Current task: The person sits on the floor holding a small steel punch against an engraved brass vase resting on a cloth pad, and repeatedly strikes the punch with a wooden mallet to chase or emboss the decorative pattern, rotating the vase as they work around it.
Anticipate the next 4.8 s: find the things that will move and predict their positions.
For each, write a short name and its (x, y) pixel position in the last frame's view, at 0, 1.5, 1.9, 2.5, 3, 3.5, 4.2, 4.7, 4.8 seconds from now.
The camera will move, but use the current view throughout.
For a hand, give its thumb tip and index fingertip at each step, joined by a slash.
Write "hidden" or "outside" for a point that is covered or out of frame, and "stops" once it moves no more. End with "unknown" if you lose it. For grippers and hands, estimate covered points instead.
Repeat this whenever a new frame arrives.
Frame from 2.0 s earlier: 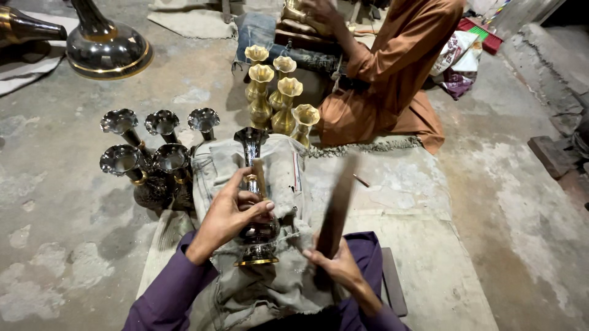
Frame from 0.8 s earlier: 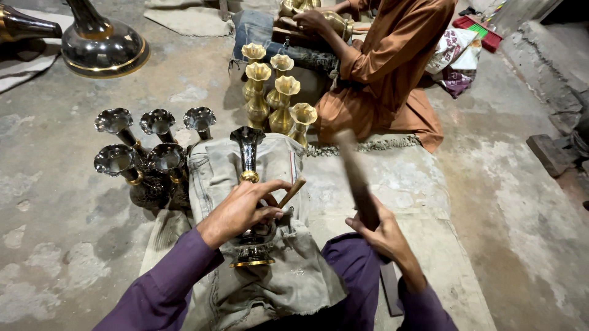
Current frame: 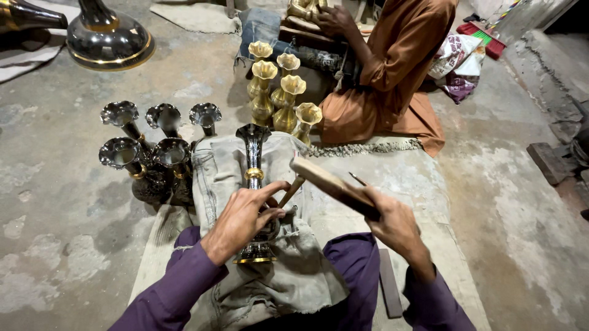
long wooden mallet stick: (345, 194) (442, 128) (466, 94) outside outside hidden hidden hidden hidden
small steel punch: (290, 193) (326, 87) (341, 32) outside hidden hidden hidden hidden hidden
left hand: (284, 212)/(286, 182) (303, 124)/(333, 64) (318, 80)/(338, 6) outside unknown
right hand: (366, 215)/(358, 189) (438, 184)/(446, 120) (512, 155)/(507, 69) outside unknown

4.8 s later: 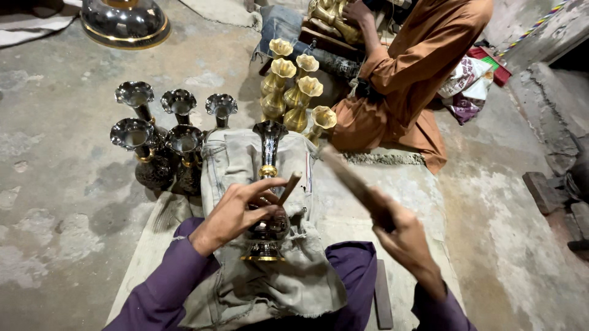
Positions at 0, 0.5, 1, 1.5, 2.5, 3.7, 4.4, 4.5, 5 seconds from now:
long wooden mallet stick: (365, 193) (394, 177) (396, 162) (392, 157) (423, 159) (443, 110) (445, 118) (429, 122) (439, 97)
small steel punch: (288, 189) (297, 192) (278, 192) (270, 188) (282, 167) (272, 157) (290, 149) (288, 144) (279, 143)
left hand: (276, 208)/(286, 179) (283, 214)/(299, 180) (264, 216)/(277, 178) (262, 217)/(271, 174) (262, 199)/(281, 153) (267, 194)/(272, 143) (273, 179)/(291, 132) (269, 177)/(287, 130) (272, 177)/(277, 129)
right hand: (374, 222)/(372, 186) (387, 215)/(392, 177) (397, 207)/(396, 163) (411, 190)/(397, 140) (435, 185)/(430, 126) (443, 153)/(434, 82) (454, 148)/(448, 87) (458, 140)/(438, 87) (462, 112)/(436, 52)

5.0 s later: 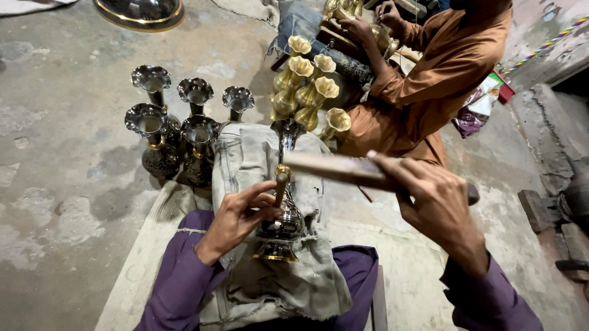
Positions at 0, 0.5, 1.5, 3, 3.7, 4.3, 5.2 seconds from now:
long wooden mallet stick: (379, 176) (388, 169) (390, 148) (392, 122) (383, 141) (363, 130) (310, 139)
small steel punch: (280, 190) (287, 185) (301, 175) (308, 167) (301, 169) (297, 169) (273, 221)
black engraved brass vase: (282, 193) (282, 193) (282, 193) (282, 193) (282, 193) (282, 193) (309, 167)
left hand: (273, 212)/(279, 181) (284, 205)/(286, 176) (291, 195)/(299, 166) (302, 185)/(309, 159) (301, 185)/(304, 162) (300, 184)/(297, 162) (275, 226)/(278, 210)
right hand: (394, 184)/(376, 152) (408, 182)/(379, 145) (413, 167)/(397, 129) (409, 148)/(403, 113) (400, 147)/(373, 124) (386, 136)/(364, 113) (300, 154)/(311, 145)

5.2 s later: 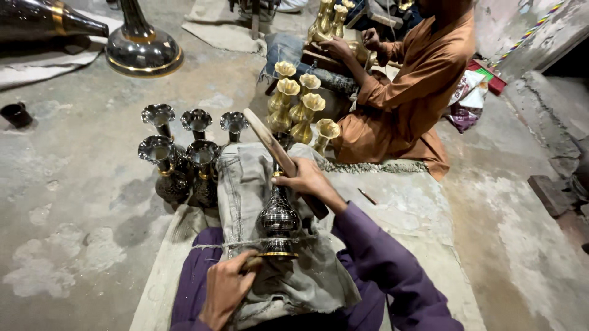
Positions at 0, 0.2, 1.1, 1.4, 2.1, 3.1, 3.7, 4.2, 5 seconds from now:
long wooden mallet stick: (285, 163) (280, 164) (334, 266) (332, 262) (321, 289) (336, 265) (353, 260) (337, 264) (334, 255)
small steel punch: (250, 264) (253, 268) (245, 229) (285, 233) (299, 258) (295, 257) (292, 257) (291, 251) (289, 250)
black engraved brass vase: (279, 196) (274, 199) (261, 240) stops
left hand: (253, 270)/(255, 250) (248, 273)/(256, 252) (255, 242)/(241, 211) (290, 255)/(286, 226) (290, 272)/(298, 252) (287, 268)/(295, 249) (285, 269)/(294, 250) (286, 264)/(294, 243) (282, 261)/(290, 242)
right hand: (275, 182)/(288, 170) (269, 186)/(280, 170) (298, 283)/(309, 278) (312, 292)/(319, 282) (318, 303)/(322, 277) (342, 282)/(343, 258) (349, 278)/(351, 256) (337, 283)/(339, 259) (343, 275)/(342, 250)

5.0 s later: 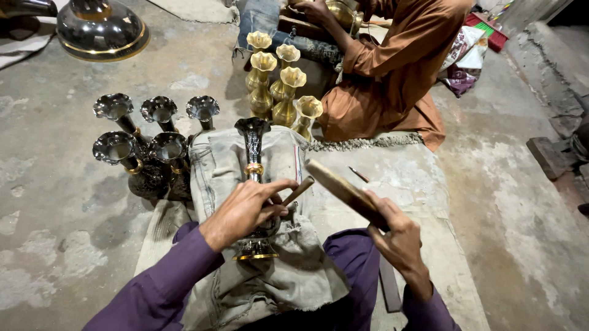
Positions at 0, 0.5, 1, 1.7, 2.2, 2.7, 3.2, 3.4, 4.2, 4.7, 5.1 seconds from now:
long wooden mallet stick: (356, 200) (358, 194) (338, 222) (378, 188) (378, 187) (360, 196) (361, 185) (357, 186) (361, 198) (360, 179) (363, 157)
small steel punch: (296, 193) (291, 197) (291, 188) (284, 189) (280, 192) (282, 187) (273, 187) (269, 192) (271, 184) (263, 191) (257, 193)
left hand: (288, 209)/(296, 182) (279, 214)/(292, 182) (282, 209)/(292, 178) (273, 212)/(286, 178) (268, 212)/(277, 179) (270, 209)/(284, 175) (263, 209)/(273, 174) (259, 212)/(269, 178) (258, 207)/(271, 171) (254, 212)/(263, 178) (251, 215)/(256, 183)
right hand: (370, 225)/(368, 191) (374, 216)/(370, 183) (357, 241)/(344, 206) (379, 213)/(381, 177) (379, 214)/(377, 178) (373, 221)/(365, 186) (378, 199)/(371, 168) (376, 197)/(367, 163) (375, 209)/(354, 178) (373, 189)/(361, 154) (372, 183)/(360, 145)

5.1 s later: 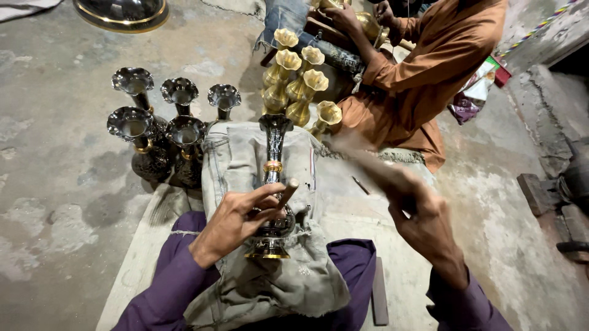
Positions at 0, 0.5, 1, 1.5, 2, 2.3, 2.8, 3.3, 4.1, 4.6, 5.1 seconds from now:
long wooden mallet stick: (387, 177) (376, 195) (378, 191) (369, 187) (377, 179) (360, 169) (367, 166) (355, 170) (369, 155) (369, 180) (370, 180)
left hand: (277, 215)/(286, 187) (282, 207)/(291, 176) (282, 214)/(297, 182) (278, 218)/(285, 187) (281, 222)/(284, 192) (281, 218)/(289, 187) (284, 223)/(292, 194) (283, 222)/(286, 194) (284, 218)/(292, 189) (281, 219)/(284, 192) (284, 219)/(283, 195)
right hand: (390, 202)/(386, 167) (393, 217)/(379, 179) (397, 205)/(392, 171) (387, 195)/(377, 164) (377, 193)/(372, 156) (386, 197)/(377, 155) (384, 192)/(370, 156) (377, 184)/(364, 157) (392, 184)/(386, 145) (389, 187)/(364, 157) (388, 182)/(362, 161)

